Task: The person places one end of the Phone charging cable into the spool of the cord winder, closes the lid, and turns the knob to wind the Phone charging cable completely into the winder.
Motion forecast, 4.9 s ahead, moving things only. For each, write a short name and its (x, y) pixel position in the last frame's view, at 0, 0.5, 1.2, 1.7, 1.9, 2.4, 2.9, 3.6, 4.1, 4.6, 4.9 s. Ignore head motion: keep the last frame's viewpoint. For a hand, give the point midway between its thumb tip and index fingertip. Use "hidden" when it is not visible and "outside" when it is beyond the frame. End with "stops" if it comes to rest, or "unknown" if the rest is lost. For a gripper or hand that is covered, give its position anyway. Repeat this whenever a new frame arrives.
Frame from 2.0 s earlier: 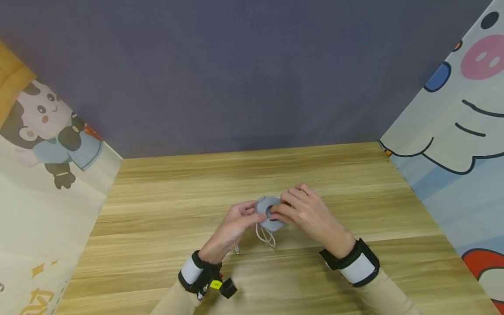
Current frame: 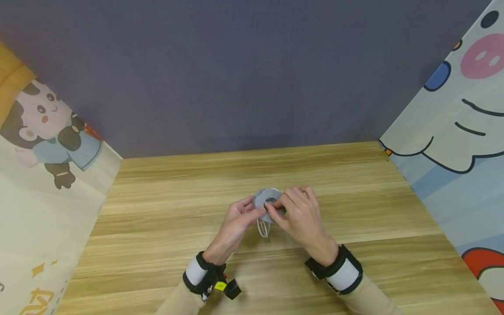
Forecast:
gray round cord winder: (269, 205) (270, 204) (270, 203) (268, 203) (267, 204) (267, 209) (269, 214) (270, 215) (269, 214) (268, 211) (268, 210)
white phone charging cable: (263, 227) (263, 225) (264, 224) (262, 224) (261, 225) (258, 228) (257, 230) (257, 232) (265, 222) (267, 215) (267, 214)
right hand: (275, 207) (277, 207) (277, 207) (274, 207) (269, 207) (270, 216) (277, 220) (276, 217) (273, 216) (272, 213) (273, 211)

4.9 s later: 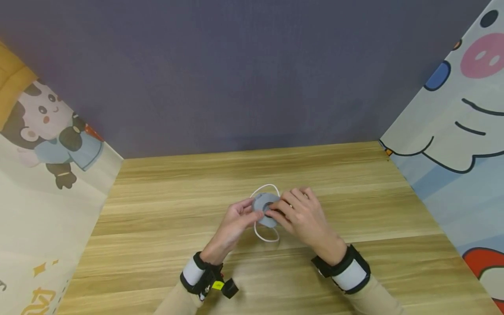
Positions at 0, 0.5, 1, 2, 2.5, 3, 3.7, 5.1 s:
right hand: (272, 211) (273, 210) (274, 209) (277, 209) (278, 210) (276, 208) (267, 212) (277, 221)

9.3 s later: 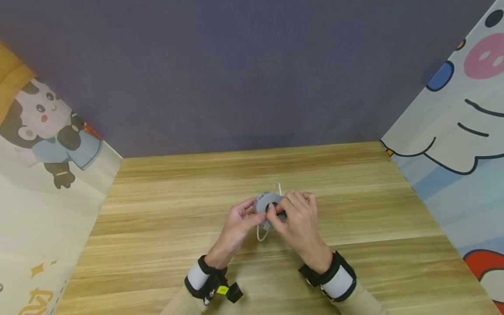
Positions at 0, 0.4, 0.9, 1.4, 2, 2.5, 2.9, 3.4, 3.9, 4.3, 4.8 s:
right hand: (278, 211) (279, 212) (279, 212) (275, 209) (269, 215) (272, 220) (273, 221) (273, 219) (273, 216) stops

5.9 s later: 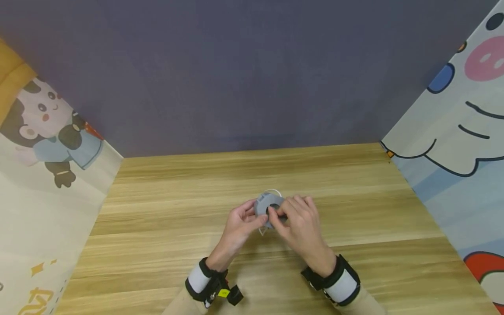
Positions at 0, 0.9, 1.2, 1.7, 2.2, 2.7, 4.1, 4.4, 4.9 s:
gray round cord winder: (270, 209) (272, 207) (271, 207) (270, 208) (268, 210) (267, 213) (269, 220) stops
white phone charging cable: (269, 211) (269, 209) (269, 209) (269, 210) (268, 213) (267, 216) (268, 223) stops
right hand: (278, 214) (279, 213) (279, 213) (278, 214) (272, 212) (269, 215) (277, 225) (275, 223) (273, 220)

